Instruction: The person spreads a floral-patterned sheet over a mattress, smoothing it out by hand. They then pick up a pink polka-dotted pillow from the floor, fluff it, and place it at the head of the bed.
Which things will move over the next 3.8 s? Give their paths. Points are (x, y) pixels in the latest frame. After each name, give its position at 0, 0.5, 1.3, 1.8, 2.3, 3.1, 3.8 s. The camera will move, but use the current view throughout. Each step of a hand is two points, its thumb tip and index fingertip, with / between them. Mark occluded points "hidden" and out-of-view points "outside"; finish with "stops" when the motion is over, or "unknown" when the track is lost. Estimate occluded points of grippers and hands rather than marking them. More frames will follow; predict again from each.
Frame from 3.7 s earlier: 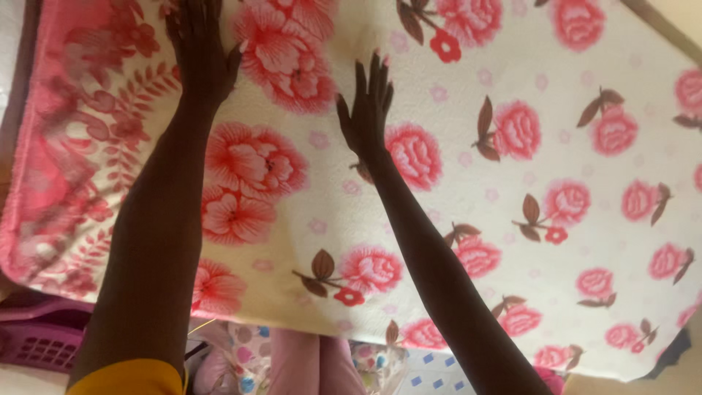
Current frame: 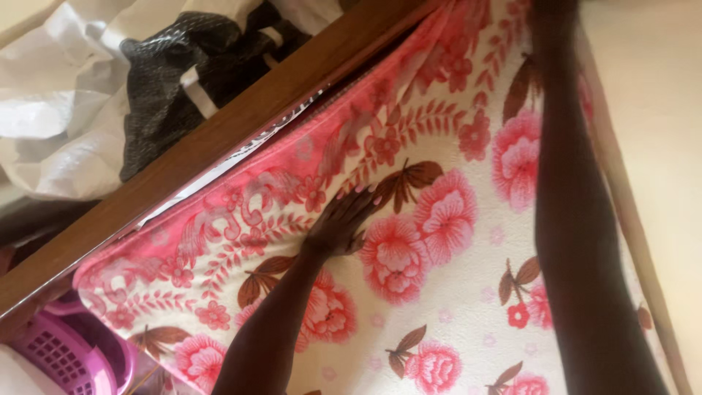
cream blanket with pink flowers: (417, 274) (414, 277) (429, 279) (431, 278) (429, 276) (402, 321) (392, 351)
left hand: (363, 234)/(376, 198) (363, 235)/(375, 200) (358, 232)/(368, 199) (357, 231)/(367, 197) (356, 235)/(367, 203) (362, 231)/(374, 199) (247, 215)/(230, 197)

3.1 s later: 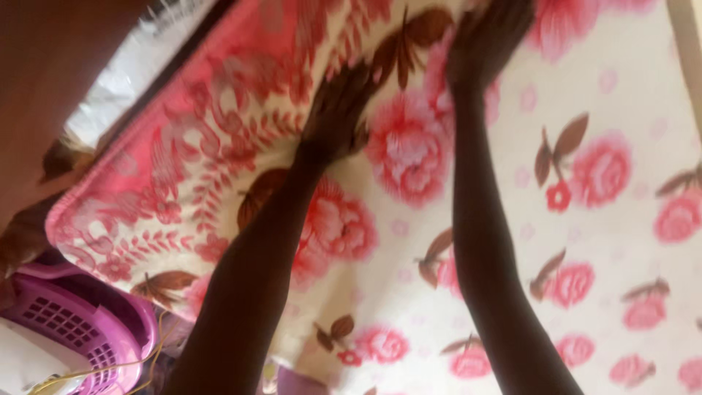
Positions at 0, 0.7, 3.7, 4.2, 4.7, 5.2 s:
cream blanket with pink flowers: (428, 219) (422, 244) (347, 229) (346, 216) (384, 234) (363, 272)
left hand: (367, 123)/(374, 74) (227, 122)/(200, 98) (258, 62)/(249, 44) (241, 85)/(229, 59) (263, 68)/(254, 33) (192, 173)/(181, 143)
right hand: (478, 12)/outside (345, 39)/(367, 39) unknown

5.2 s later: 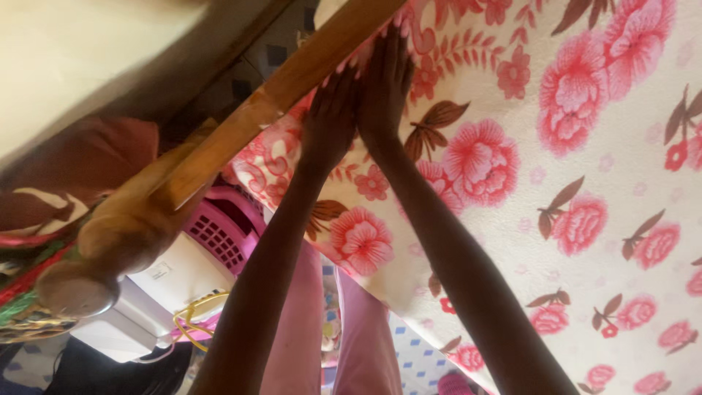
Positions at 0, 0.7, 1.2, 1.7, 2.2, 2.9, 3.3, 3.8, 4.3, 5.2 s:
cream blanket with pink flowers: (537, 197) (521, 223) (486, 240) (501, 247) (516, 252) (509, 294) (498, 287) (478, 298) (469, 294) (476, 302)
left hand: (356, 103)/(357, 71) (314, 111)/(313, 81) (272, 173)/(236, 176) (239, 166)/(243, 177) (266, 185)/(254, 189) (295, 218)/(289, 222) (364, 270)/(355, 270) (360, 267)/(357, 270) (367, 267)/(358, 273) (391, 302)/(380, 303)
right hand: (362, 68)/(386, 30) (331, 79)/(348, 45) (279, 142)/(303, 144) (266, 119)/(271, 120) (311, 211)/(332, 210) (387, 296)/(407, 298) (420, 305)/(407, 309) (415, 324)/(408, 324) (431, 332)/(421, 327) (450, 349)/(442, 339)

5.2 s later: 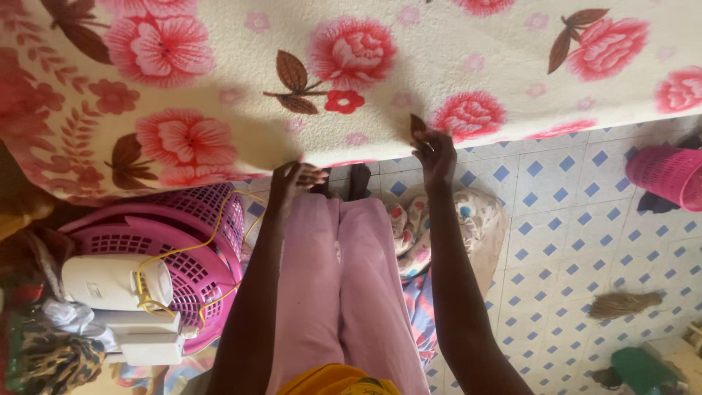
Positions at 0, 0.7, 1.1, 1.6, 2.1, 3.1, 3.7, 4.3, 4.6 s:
cream blanket with pink flowers: (351, 66) (343, 55) (341, 48) (377, 46) (449, 47) (504, 35) (507, 29) (462, 26) (445, 21)
left hand: (300, 157)/(315, 168) (325, 115)/(329, 122) (323, 111)/(327, 120) (308, 122)/(313, 119) (506, 98)/(513, 61) (558, 123)/(565, 64) (550, 121)/(560, 65) (557, 119)/(568, 64) (541, 138)/(558, 85)
right hand: (449, 134)/(433, 136) (439, 109)/(429, 108) (437, 106)/(424, 109) (428, 115)/(419, 118) (594, 76)/(614, 65) (603, 132)/(588, 138) (587, 139)/(570, 137) (512, 132)/(497, 128) (509, 147)/(496, 137)

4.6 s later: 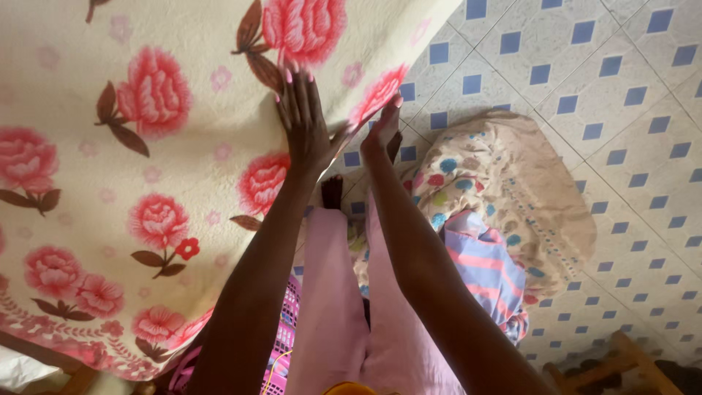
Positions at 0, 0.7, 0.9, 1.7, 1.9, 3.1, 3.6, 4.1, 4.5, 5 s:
cream blanket with pink flowers: (165, 154) (138, 185) (139, 187) (156, 183) outside stops
left hand: (354, 125)/(307, 78) (321, 168)/(329, 141) (319, 167)/(333, 145) (334, 178)/(326, 143) (334, 192)/(322, 158) (145, 291)/(104, 243) outside unknown
right hand: (394, 105)/(385, 98) (335, 141)/(342, 129) (337, 159)/(346, 146) (338, 158)/(356, 141) (351, 159)/(383, 134) (592, 328)/outside unknown

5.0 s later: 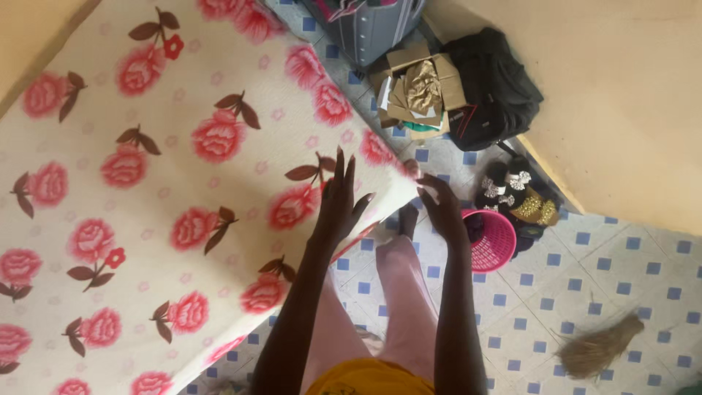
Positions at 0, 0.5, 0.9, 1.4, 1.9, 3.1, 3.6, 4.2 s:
cream blanket with pink flowers: (148, 208) (191, 177) (195, 180) (232, 148) (222, 155) (230, 141) (217, 162) (242, 165)
left hand: (370, 196)/(349, 157) (397, 179)/(390, 152) (388, 172)/(385, 157) (360, 118)/(337, 87) (268, 145)/(261, 145) (340, 96)/(328, 87) (387, 160)/(378, 145) (386, 155)/(382, 157)
right hand: (419, 190)/(420, 178) (401, 157)/(402, 151) (383, 151)/(382, 148) (382, 170)/(371, 158) (385, 169)/(372, 158) (375, 151)/(376, 139) (408, 178)/(418, 182) (422, 170)/(414, 178)

